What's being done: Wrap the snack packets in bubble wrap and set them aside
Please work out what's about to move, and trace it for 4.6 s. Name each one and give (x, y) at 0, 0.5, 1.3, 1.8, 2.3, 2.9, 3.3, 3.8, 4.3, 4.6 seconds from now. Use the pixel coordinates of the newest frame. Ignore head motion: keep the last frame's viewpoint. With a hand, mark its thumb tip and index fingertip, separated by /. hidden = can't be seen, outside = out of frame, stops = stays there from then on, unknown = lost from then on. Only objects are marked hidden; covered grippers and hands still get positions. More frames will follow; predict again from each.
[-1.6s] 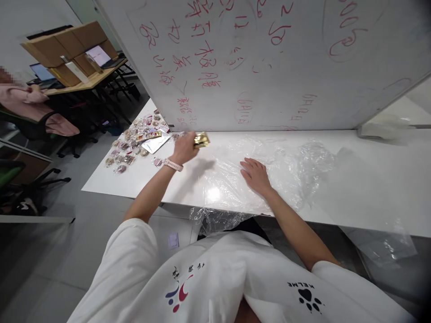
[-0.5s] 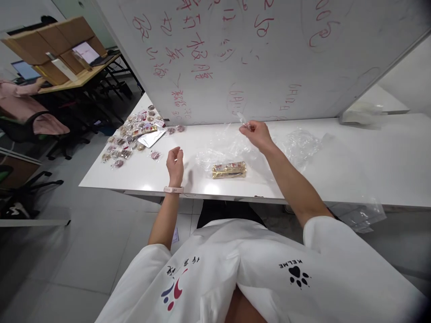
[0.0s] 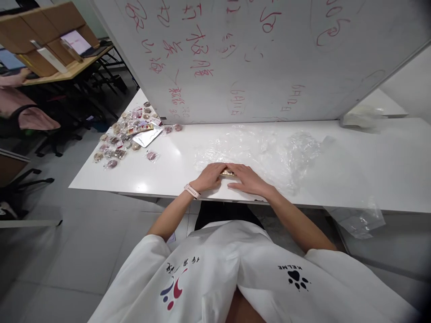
gold snack packets: (228, 172) (230, 179) (227, 171) (223, 170) (229, 175) (225, 177) (228, 178) (234, 177) (235, 171) (240, 167)
clear plastic wrap sheet: (236, 157) (239, 163) (239, 166) (240, 162) (245, 163) (231, 158) (231, 162) (235, 169) (238, 164) (239, 165)
left hand: (219, 178)/(230, 168) (217, 180)/(217, 175) (200, 165)/(197, 168) (209, 175)/(209, 174) (229, 175)/(229, 165) (232, 176)/(217, 158) (224, 183)/(227, 170) (232, 171)/(220, 179) (228, 161)/(224, 164) (235, 162)/(233, 163)
right hand: (228, 181)/(224, 166) (244, 180)/(242, 171) (235, 168)/(232, 169) (228, 176)/(226, 168) (233, 184)/(227, 176) (228, 177)/(221, 174) (229, 189)/(225, 175) (240, 181)/(240, 170) (241, 173)/(241, 175) (246, 168)/(247, 163)

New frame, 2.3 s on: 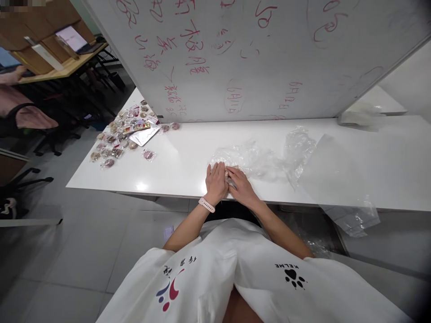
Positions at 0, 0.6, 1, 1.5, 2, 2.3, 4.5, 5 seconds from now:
gold snack packets: (226, 174) (222, 176) (225, 176) (230, 176) (231, 170) (236, 166) hidden hidden
clear plastic wrap sheet: (242, 161) (227, 156) (227, 161) (231, 167) (235, 163) (236, 164) hidden hidden
left hand: (226, 174)/(226, 164) (228, 175)/(214, 157) (221, 182)/(224, 169) (228, 170)/(216, 178) (224, 159)/(221, 163) (231, 161)/(230, 161) (235, 150)/(237, 145) (236, 150)/(237, 147)
right hand: (230, 183)/(223, 175) (224, 176)/(217, 173) (226, 188)/(222, 174) (236, 179)/(237, 169) (237, 172)/(238, 174) (242, 167)/(244, 162) unknown

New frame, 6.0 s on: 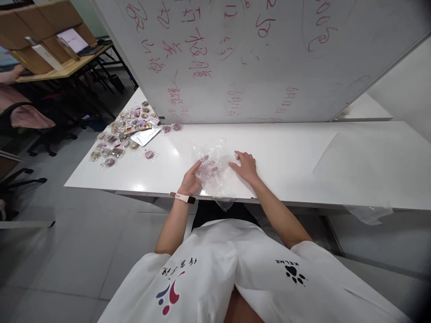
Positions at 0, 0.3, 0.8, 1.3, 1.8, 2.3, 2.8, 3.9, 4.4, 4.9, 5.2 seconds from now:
clear plastic wrap sheet: (217, 170) (217, 167) (228, 182) (219, 168) (231, 172) (226, 171) (226, 171) (236, 177) (234, 168) (230, 159) (231, 161)
small purple snack packet: (149, 154) (149, 154) (149, 154) (149, 154) (149, 154) (149, 154) (149, 154) (149, 154) (149, 154) (221, 168) (221, 164)
small purple snack packet: (166, 129) (166, 129) (166, 129) (166, 129) (166, 129) (166, 129) (166, 129) (166, 129) (166, 129) (227, 167) (226, 163)
left hand: (202, 162)/(209, 158) (165, 157)/(175, 151) (177, 181)/(181, 180) (172, 151)/(169, 139) (217, 206)/(224, 192) (161, 149)/(163, 147) (178, 136)/(173, 132) (208, 218)/(203, 230) (189, 176)/(199, 179) (221, 180)/(219, 160) (216, 167)/(218, 163)
right hand: (230, 162)/(232, 157) (270, 147)/(271, 149) (316, 195)/(314, 193) (249, 161)/(248, 149) (265, 149)/(264, 143) (230, 162)/(228, 156) (230, 162)/(228, 155) (248, 213)/(252, 227) (249, 186)/(242, 192) (229, 172)/(227, 160) (228, 164)/(229, 164)

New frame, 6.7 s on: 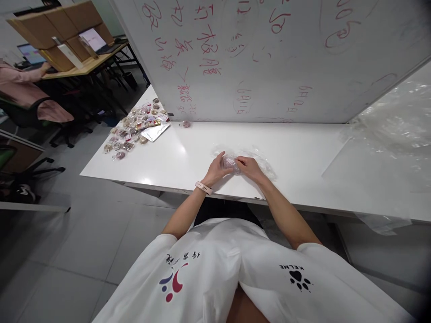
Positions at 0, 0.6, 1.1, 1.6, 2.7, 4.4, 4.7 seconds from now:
clear plastic wrap sheet: (242, 165) (252, 176) (238, 179) (232, 172) (232, 162) hidden hidden
left hand: (234, 170)/(225, 153) (230, 184)/(237, 187) (232, 191)/(243, 187) (229, 172)/(228, 174) (228, 157)/(231, 155) (224, 176)/(225, 164) (225, 176)/(226, 163)
right hand: (236, 161)/(238, 167) (265, 182)/(263, 174) (232, 177)/(231, 177) (238, 181)/(236, 171) (233, 166)/(232, 161) unknown

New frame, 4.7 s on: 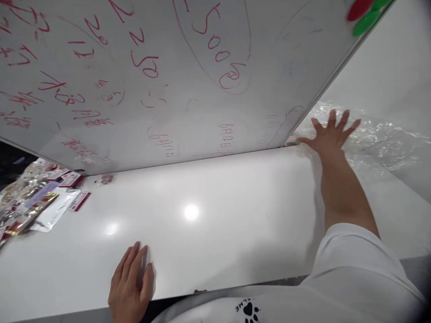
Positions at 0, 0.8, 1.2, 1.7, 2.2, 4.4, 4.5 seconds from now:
flat translucent plastic bag: hidden hidden (320, 249) (256, 233) (232, 211) stops
pile of clear plastic wrap: (367, 148) (322, 173) (306, 183) (163, 187) (175, 186) stops
left hand: (149, 266)/(147, 246) (149, 265)/(145, 247) (149, 266)/(145, 250) (157, 271)/(157, 255) (152, 235)/(140, 212) (156, 227)/(150, 207) (162, 225)/(155, 204)

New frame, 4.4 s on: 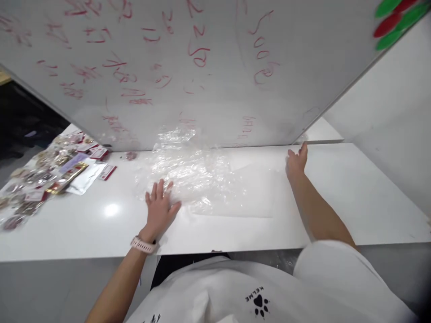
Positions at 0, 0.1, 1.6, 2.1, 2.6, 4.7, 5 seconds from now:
pile of clear plastic wrap: (189, 170) (189, 170) (208, 203) (218, 195) (226, 221) stops
clear plastic wrap sheet: hidden hidden hidden (139, 298) (187, 211) (129, 251) (150, 224)
left hand: (178, 201)/(172, 184) (183, 200)/(177, 182) (173, 254)/(176, 248) (84, 269)/(80, 270) (73, 152)/(80, 171) (90, 235)/(114, 219) (117, 216)/(108, 205)

